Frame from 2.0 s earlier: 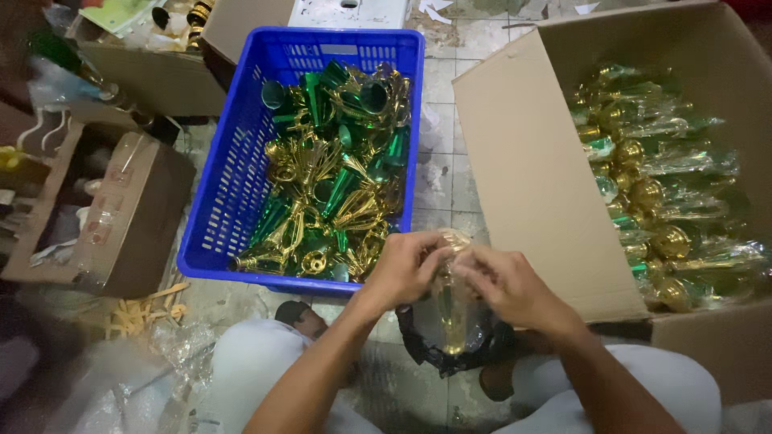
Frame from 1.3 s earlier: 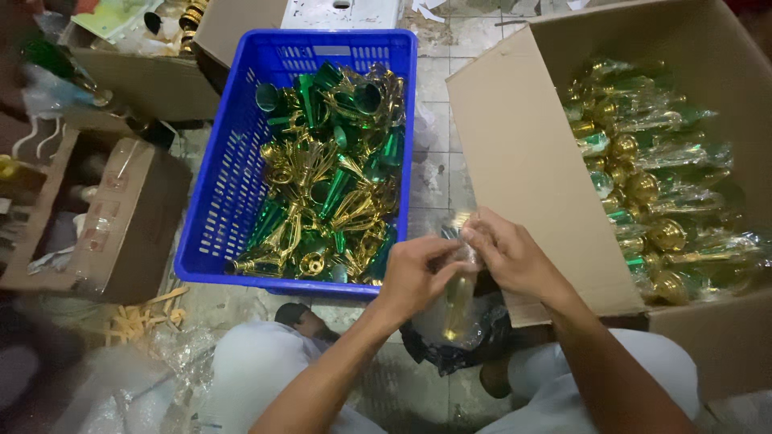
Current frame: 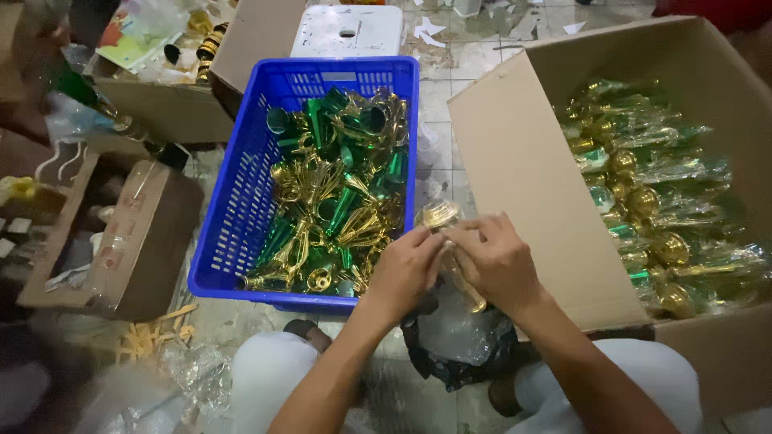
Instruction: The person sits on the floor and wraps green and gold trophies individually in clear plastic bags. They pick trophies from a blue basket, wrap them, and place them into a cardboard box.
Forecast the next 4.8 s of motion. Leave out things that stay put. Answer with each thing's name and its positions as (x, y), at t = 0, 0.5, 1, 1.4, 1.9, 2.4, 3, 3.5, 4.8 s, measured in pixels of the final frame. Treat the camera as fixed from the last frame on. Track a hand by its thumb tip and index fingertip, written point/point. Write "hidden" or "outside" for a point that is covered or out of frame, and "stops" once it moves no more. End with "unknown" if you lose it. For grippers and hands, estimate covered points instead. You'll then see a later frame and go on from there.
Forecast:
green and gold trophy in clear plastic bag: (456, 257) (444, 289) (440, 283) (454, 258) (456, 264) (446, 233) (451, 251) (454, 252) (453, 260)
left hand: (446, 254)/(446, 251) (439, 253)/(443, 246) (448, 250)/(455, 244) (446, 243)/(446, 238) (416, 218)/(415, 219) (427, 226)/(427, 231) (449, 242)/(439, 248) (453, 242)/(452, 236) (452, 243)/(448, 245)
right hand: (453, 245)/(449, 241) (456, 253)/(450, 252) (456, 262)/(455, 256) (457, 242)/(450, 235) (469, 236)/(449, 245) (467, 243)/(468, 242) (446, 260)/(450, 250) (449, 256)/(452, 256) (447, 255)/(459, 236)

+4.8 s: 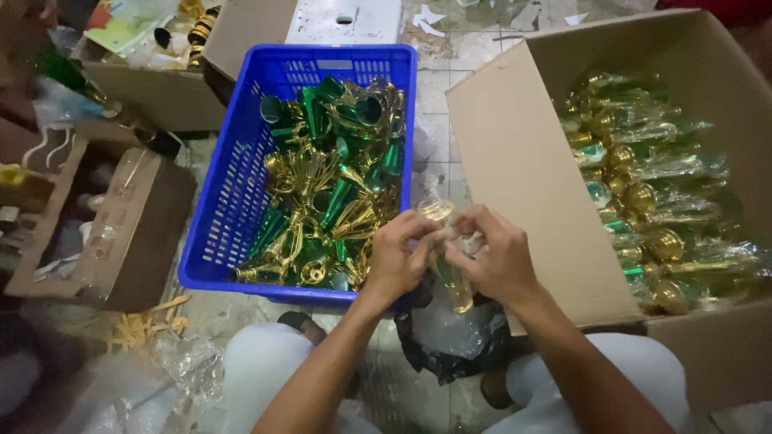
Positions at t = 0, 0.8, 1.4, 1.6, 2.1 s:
green and gold trophy in clear plastic bag: (449, 254) (441, 250) (452, 259) (432, 251) (447, 264)
left hand: (448, 237)/(444, 238) (438, 231)/(437, 234) (436, 223)/(432, 231) (432, 220)/(427, 227) (413, 212)/(420, 221)
right hand: (442, 249)/(455, 230) (444, 248)/(445, 243) (442, 227)/(443, 221) (442, 227)/(445, 224) (457, 238)/(484, 207)

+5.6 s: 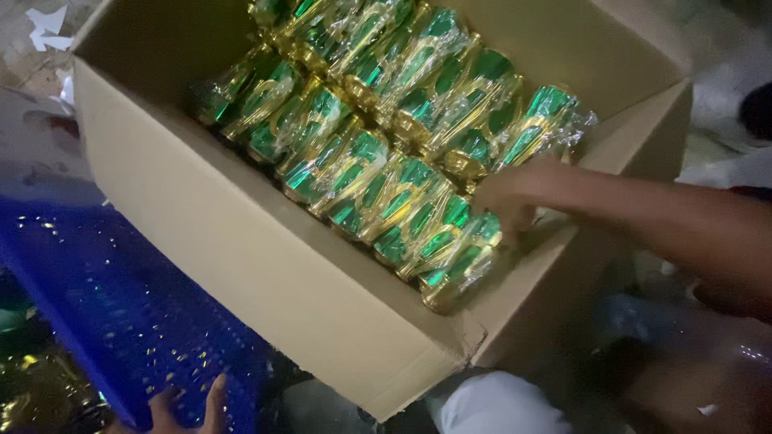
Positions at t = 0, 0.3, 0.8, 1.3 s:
green and gold trophy in clear plastic bag: (464, 263) (452, 255) (451, 273) (439, 281)
left hand: (225, 384)/(187, 391) (213, 374)/(169, 375) (198, 408)/(145, 421) (190, 421)/outside
right hand: (512, 253)/(474, 219) (485, 267)/(458, 219) (481, 289)/(462, 234) (466, 287)/(444, 237)

